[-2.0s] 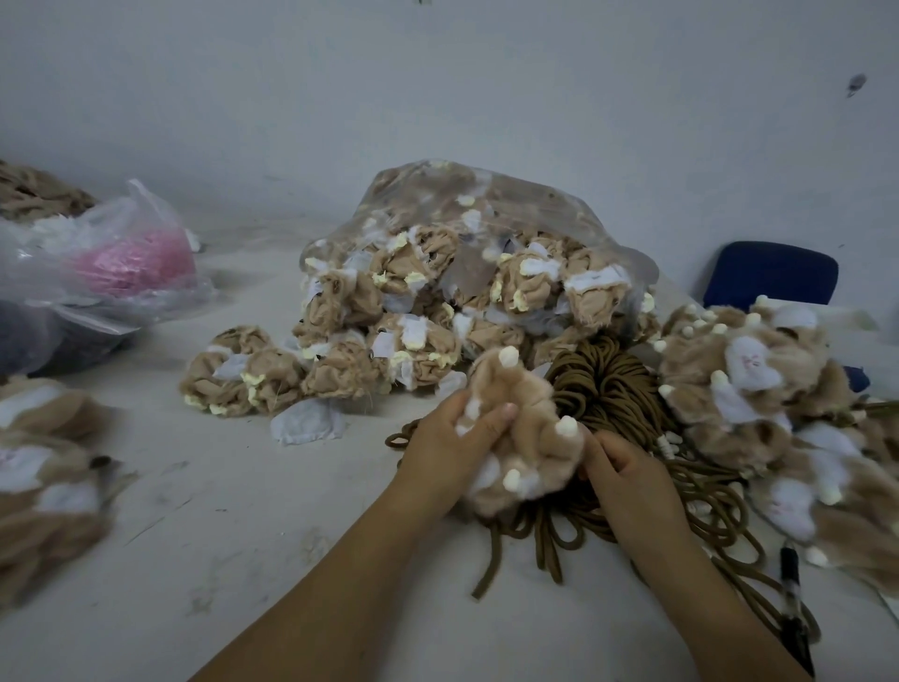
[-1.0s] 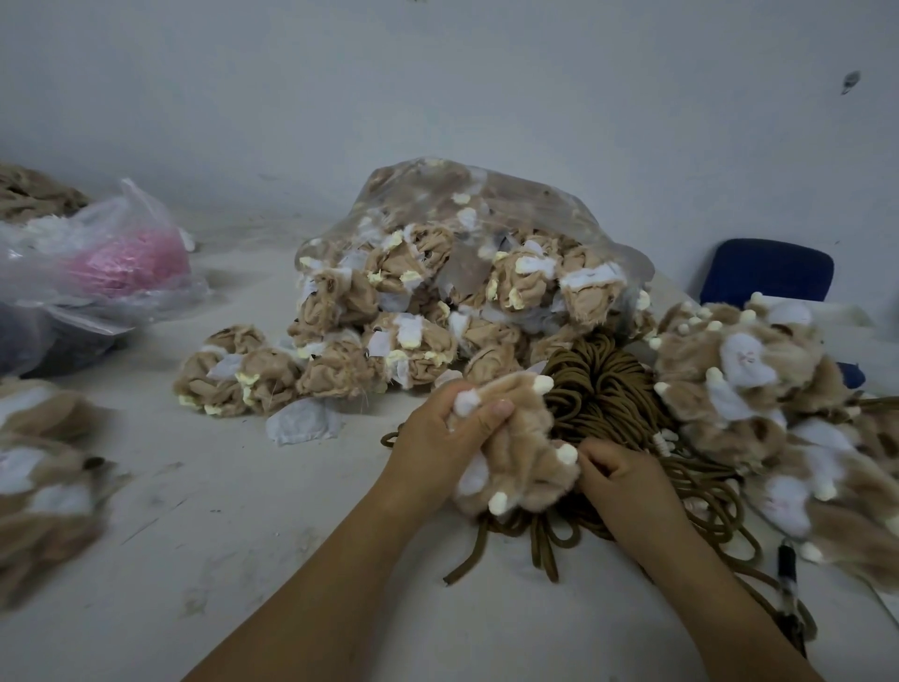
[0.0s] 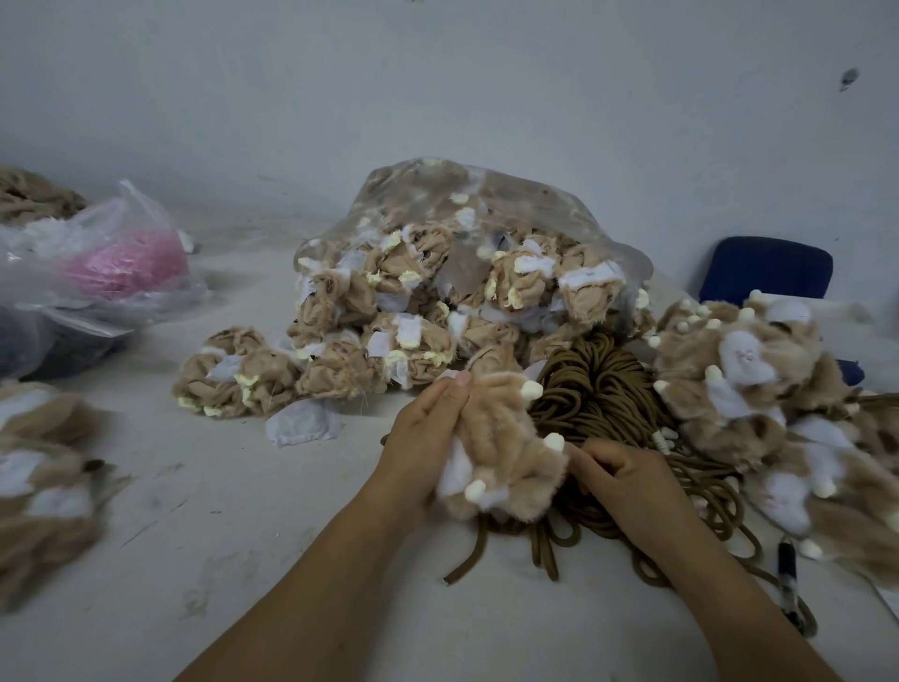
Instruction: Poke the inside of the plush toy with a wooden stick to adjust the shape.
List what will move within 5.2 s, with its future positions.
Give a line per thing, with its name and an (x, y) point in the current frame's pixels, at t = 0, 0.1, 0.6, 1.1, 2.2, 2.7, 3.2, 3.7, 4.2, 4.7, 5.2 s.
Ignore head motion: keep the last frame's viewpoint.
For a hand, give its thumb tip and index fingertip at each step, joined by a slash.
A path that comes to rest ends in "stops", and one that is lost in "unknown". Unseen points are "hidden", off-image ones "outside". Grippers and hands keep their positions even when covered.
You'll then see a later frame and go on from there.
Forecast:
tan and white plush toy: (501, 446) (499, 447) (503, 436) (507, 428) (497, 444) (512, 451) (502, 427) (501, 445) (519, 452) (497, 441) (510, 457)
left hand: (467, 372)/(493, 384) (464, 374)/(487, 392) (449, 376)/(464, 386) (498, 404)/(488, 416) (494, 395)/(478, 413) (512, 385)/(532, 389) (458, 370)/(475, 383) (471, 378)/(492, 390) (485, 381)/(527, 395) (471, 369)/(496, 383) (513, 389)/(529, 411)
right hand: (569, 451)/(581, 483) (566, 453)/(580, 486) (552, 439)/(575, 483) (564, 433)/(583, 482) (558, 452)/(589, 485) (544, 454)/(533, 479) (557, 441)/(576, 484) (562, 446)/(582, 485) (542, 452)/(537, 481) (559, 443)/(580, 482) (553, 449)/(566, 487)

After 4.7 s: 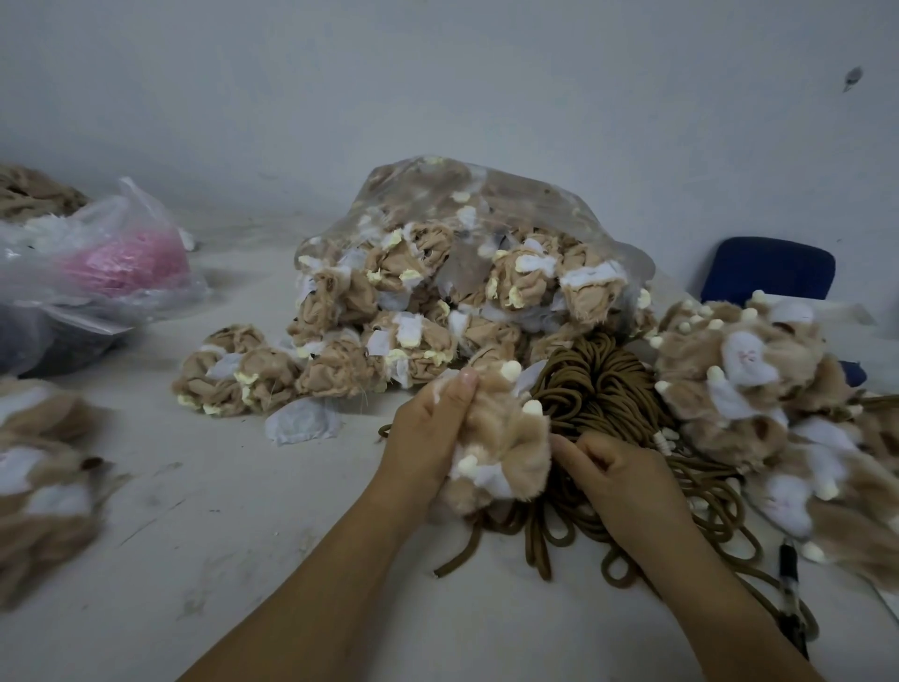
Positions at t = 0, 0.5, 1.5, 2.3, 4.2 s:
tan and white plush toy: (497, 442) (510, 457) (500, 451) (509, 480) (524, 464)
left hand: (471, 369)/(497, 383) (513, 389)/(530, 411) (499, 387)/(493, 399) (522, 406)/(528, 426) (490, 391)/(516, 411)
right hand: (560, 444)/(581, 483) (554, 449)/(567, 488) (573, 441)/(593, 479) (563, 454)/(582, 487) (545, 456)/(554, 493)

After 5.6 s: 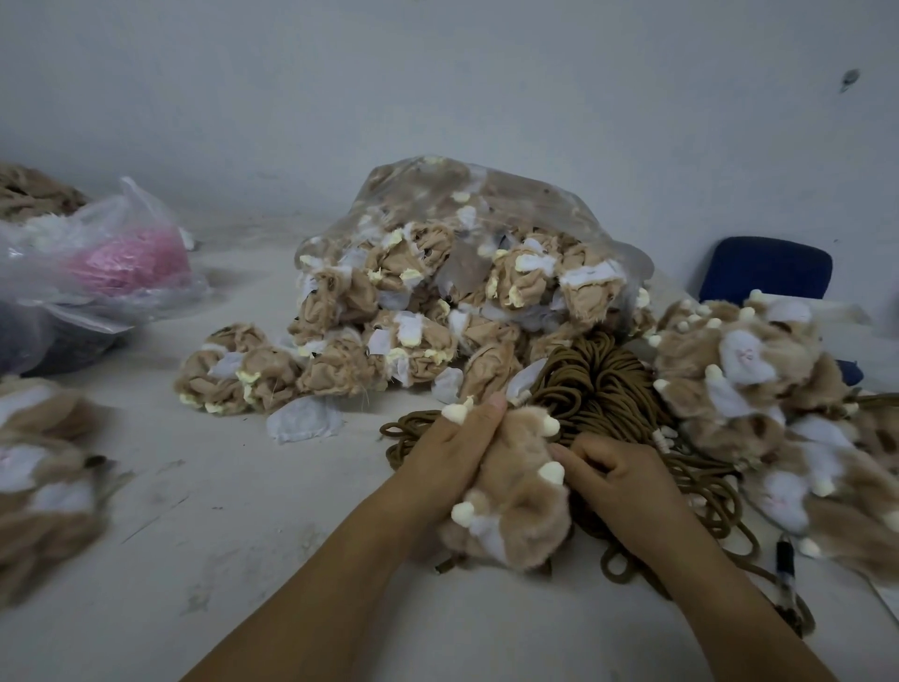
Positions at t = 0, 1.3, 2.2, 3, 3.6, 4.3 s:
tan and white plush toy: (514, 485) (488, 454) (508, 424) (523, 450) (470, 406) (536, 475)
thin wooden stick: hidden (554, 424) hidden hidden (567, 398) (578, 356)
left hand: (503, 397)/(521, 452) (465, 369)/(486, 392) (468, 372)/(465, 411) (488, 381)/(473, 439) (408, 346)/(452, 364) (509, 408)/(560, 420)
right hand: (556, 452)/(577, 487) (575, 427)/(582, 440) (566, 421)/(566, 444) (586, 418)/(581, 434) (602, 405)/(604, 436) (563, 422)/(542, 433)

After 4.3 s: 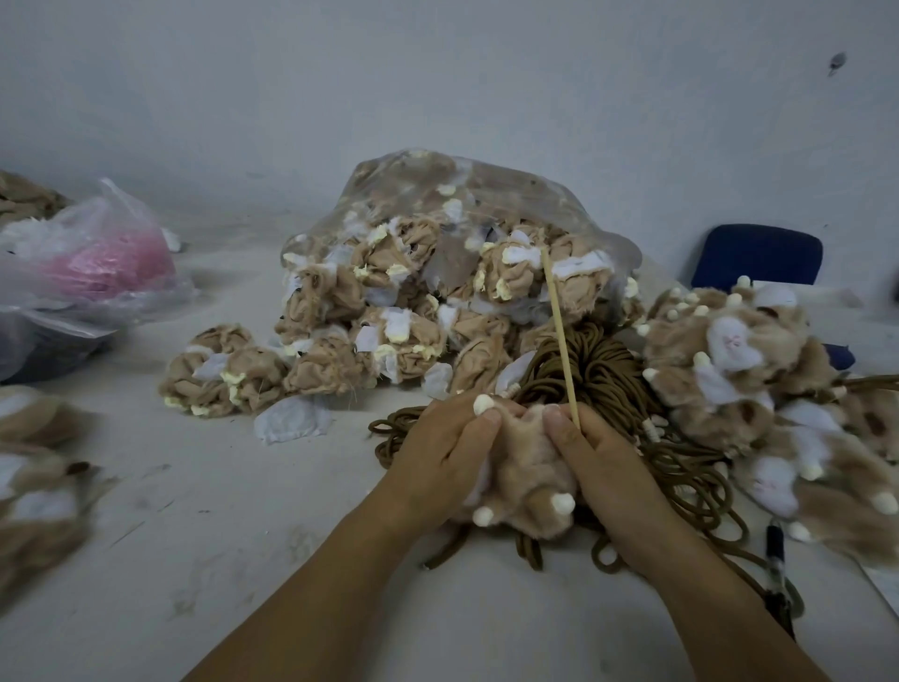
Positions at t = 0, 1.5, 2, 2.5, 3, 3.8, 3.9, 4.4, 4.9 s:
tan and white plush toy: (523, 468) (501, 420) (510, 447) (517, 467) (513, 458) (480, 488) (479, 489) (481, 495) (491, 501)
thin wooden stick: (563, 347) (600, 336) (563, 350) (547, 352) (623, 322) (424, 414) stops
brown rope loop with metal ring: hidden hidden hidden hidden hidden (659, 447) (657, 448) (654, 453) (579, 396)
left hand: (494, 402)/(544, 412) (499, 406)/(500, 334) (522, 409)/(521, 388) (528, 432)/(518, 438) (508, 416)/(537, 425) (469, 406)/(483, 408) (471, 412)/(482, 414) (478, 399)/(492, 408) (492, 406)/(510, 422)
right hand: (549, 414)/(529, 426) (568, 398)/(549, 405) (532, 421)/(536, 416) (534, 420)/(530, 425) (580, 389)/(570, 400) (629, 467)/(646, 488) (620, 481)/(632, 491) (628, 493)/(633, 487) (556, 385)/(562, 377)

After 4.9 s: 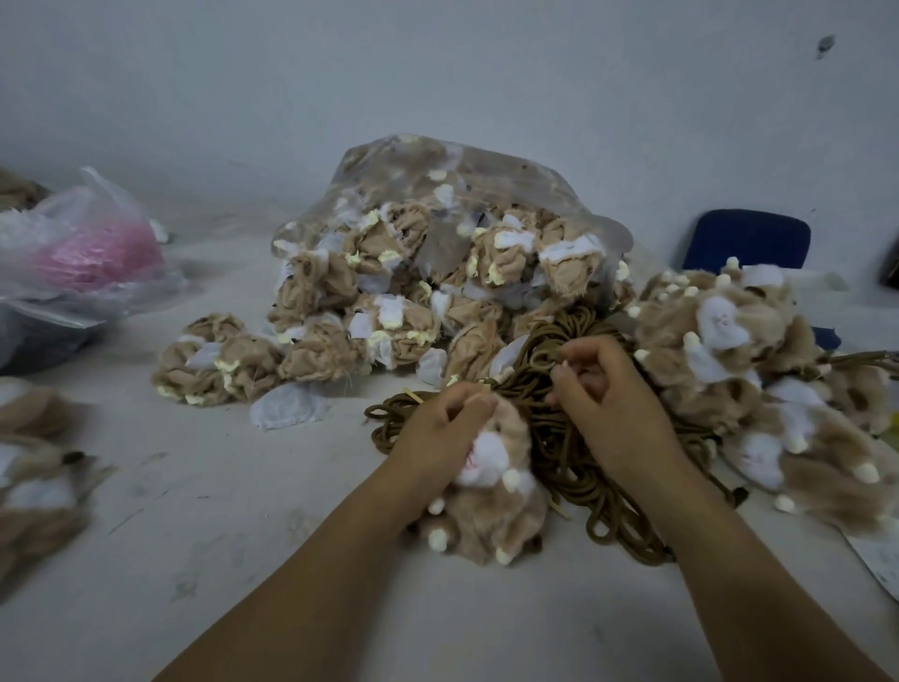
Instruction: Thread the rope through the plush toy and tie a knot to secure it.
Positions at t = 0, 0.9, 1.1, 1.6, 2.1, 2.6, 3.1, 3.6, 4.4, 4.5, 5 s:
tan and white plush toy: (487, 481) (490, 495) (494, 496) (495, 500) (488, 499) (489, 502) (488, 508) (490, 507) (503, 505) (505, 505) (511, 508)
brown rope loop with metal ring: (573, 377) (537, 408) (536, 406) (537, 411) (543, 427) (542, 434) (537, 439) (536, 432) (528, 425) (528, 423) (538, 415)
left hand: (487, 388)/(506, 403) (516, 400)/(517, 399) (513, 400)/(519, 404) (520, 411)/(522, 414) (508, 398)/(510, 412) (511, 409)/(517, 417) (514, 415)/(514, 426) (509, 409)/(511, 421) (515, 409)/(513, 416) (517, 409)/(513, 417) (521, 394)/(529, 413)
right hand: (551, 366)/(556, 358) (519, 409)/(525, 393) (525, 402)/(534, 407) (533, 400)/(533, 408) (511, 423)/(499, 379) (508, 431)/(509, 402) (503, 438)/(512, 425) (506, 423)/(506, 408) (536, 468)/(519, 444) (538, 446)/(519, 424) (509, 417)/(512, 394)

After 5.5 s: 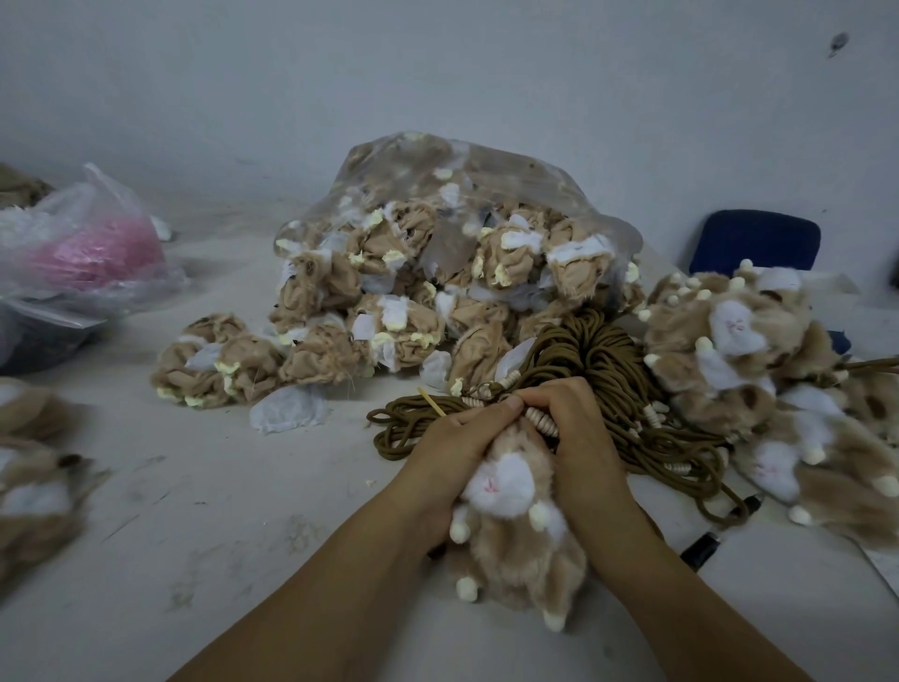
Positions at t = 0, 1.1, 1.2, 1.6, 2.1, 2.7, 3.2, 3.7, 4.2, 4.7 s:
tan and white plush toy: (517, 523) (523, 531) (524, 534) (525, 532) (524, 539) (522, 532) (521, 520) (531, 509) (557, 507) (554, 500)
brown rope loop with metal ring: (539, 419) (535, 415) (536, 408) (531, 406) (535, 420) (519, 408) (488, 394) (495, 392) (521, 406) (524, 406)
left hand: (521, 399)/(532, 425) (527, 412)/(539, 399) (538, 422)/(540, 409) (535, 414)/(535, 374) (537, 429)/(549, 398) (513, 414)/(532, 395) (474, 376)/(489, 352) (490, 385)/(506, 380) (499, 409)/(528, 391) (486, 415)/(526, 385)
right hand: (514, 425)/(515, 401) (534, 403)/(534, 415) (544, 398)/(539, 407) (536, 405)/(535, 423) (543, 406)/(548, 436) (535, 396)/(532, 426) (516, 449)/(524, 450) (529, 426)/(500, 430) (539, 429)/(518, 444) (545, 418)/(526, 428)

